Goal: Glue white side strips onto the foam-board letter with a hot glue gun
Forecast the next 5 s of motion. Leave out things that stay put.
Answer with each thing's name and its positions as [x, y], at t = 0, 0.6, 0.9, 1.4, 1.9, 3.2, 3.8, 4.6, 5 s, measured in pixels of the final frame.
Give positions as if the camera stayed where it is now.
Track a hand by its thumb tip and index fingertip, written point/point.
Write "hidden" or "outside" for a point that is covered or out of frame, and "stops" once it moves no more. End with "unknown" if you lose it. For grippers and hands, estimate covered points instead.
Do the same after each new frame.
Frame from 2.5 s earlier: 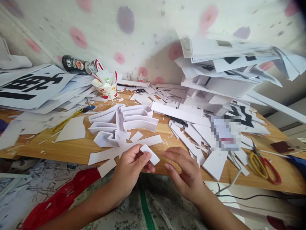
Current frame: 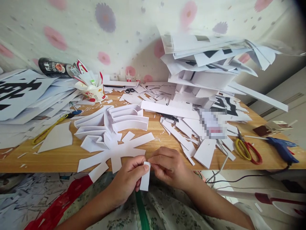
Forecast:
small white foam strip: [145, 176] [147, 176] [146, 176] [146, 176] [146, 177] [118, 133] stops
left hand: [150, 164]/[143, 174] [150, 164]/[144, 175] [149, 165]/[144, 176] [150, 165]/[144, 176] [148, 167]/[144, 176] [97, 139]/[104, 133] [104, 137]/[114, 129] stops
right hand: [154, 164]/[147, 167] [155, 162]/[151, 167] [155, 162]/[150, 167] [154, 163]/[148, 165] [149, 171]/[141, 165] [123, 131]/[121, 134] [122, 131]/[119, 132] stops

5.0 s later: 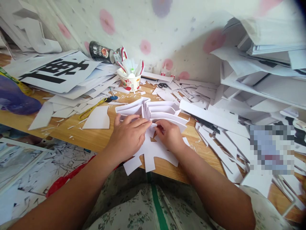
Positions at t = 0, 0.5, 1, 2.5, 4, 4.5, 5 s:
right hand: [157, 128]/[154, 126] [158, 128]/[153, 127] [156, 128]/[152, 125] [158, 129]/[155, 134] outside outside outside/[288, 182]

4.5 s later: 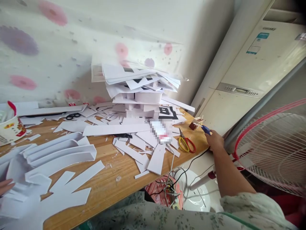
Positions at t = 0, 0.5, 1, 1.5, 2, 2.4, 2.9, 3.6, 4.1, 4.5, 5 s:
blue hot glue gun: [206, 130] [146, 150] [50, 199] [57, 195] [57, 195] [58, 195] [55, 196] [56, 195] [57, 197] [54, 197] [53, 198]
right hand: [205, 130]/[207, 130] [142, 170]/[138, 161] [52, 209]/[56, 208] [59, 204]/[61, 205] [60, 202]/[64, 203] [60, 201]/[65, 205] [58, 203]/[62, 205] [57, 204]/[60, 206] [61, 204]/[63, 205] [63, 201]/[62, 204] [64, 202]/[60, 206]

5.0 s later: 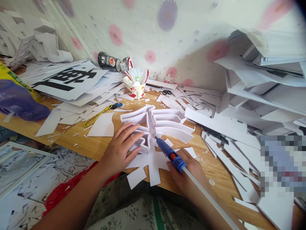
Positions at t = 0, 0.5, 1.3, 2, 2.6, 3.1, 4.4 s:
small white foam strip: hidden hidden hidden hidden [157, 131] [161, 129] [176, 146]
blue hot glue gun: [170, 155] [170, 155] [217, 154] [206, 152] [194, 153] [196, 155] [220, 172]
left hand: [139, 145]/[144, 134] [139, 145]/[143, 134] [160, 131]/[162, 131] [160, 131]/[160, 133] [160, 129]/[159, 132] [157, 122]/[154, 122] [173, 146]/[163, 141]
right hand: [173, 162]/[172, 164] [173, 162]/[171, 164] [201, 158]/[199, 156] [196, 159]/[193, 158] [186, 162]/[184, 162] [188, 163]/[185, 161] [207, 182]/[201, 177]

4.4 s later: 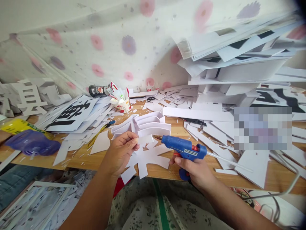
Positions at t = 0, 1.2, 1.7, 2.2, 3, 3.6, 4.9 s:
small white foam strip: [145, 140] [143, 143] [151, 141] [156, 143] [154, 143] [159, 145] [158, 146]
blue hot glue gun: [185, 149] [187, 157] [195, 158] [195, 156] [194, 160] [196, 161] [191, 158]
left hand: [139, 140]/[137, 140] [137, 144]/[134, 142] [147, 147]/[143, 145] [156, 152]/[152, 152] [155, 153]/[151, 152] [160, 158]/[154, 158] [156, 160]/[157, 159]
right hand: [174, 160]/[174, 158] [177, 166]/[176, 164] [181, 166]/[180, 164] [181, 164]/[181, 166] [180, 168]/[182, 171] [183, 173]/[182, 173] [183, 174]/[180, 176]

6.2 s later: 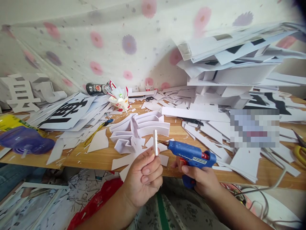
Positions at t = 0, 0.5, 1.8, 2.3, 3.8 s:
blue hot glue gun: [192, 155] [194, 155] [193, 159] [191, 162] [201, 144]
left hand: [155, 157]/[153, 159] [158, 156]/[154, 157] [156, 153]/[152, 153] [153, 149]/[148, 155] [142, 133]/[138, 136]
right hand: [181, 167]/[181, 169] [181, 166]/[179, 164] [179, 168]/[180, 172] [178, 170]/[180, 173] [187, 150]/[189, 153]

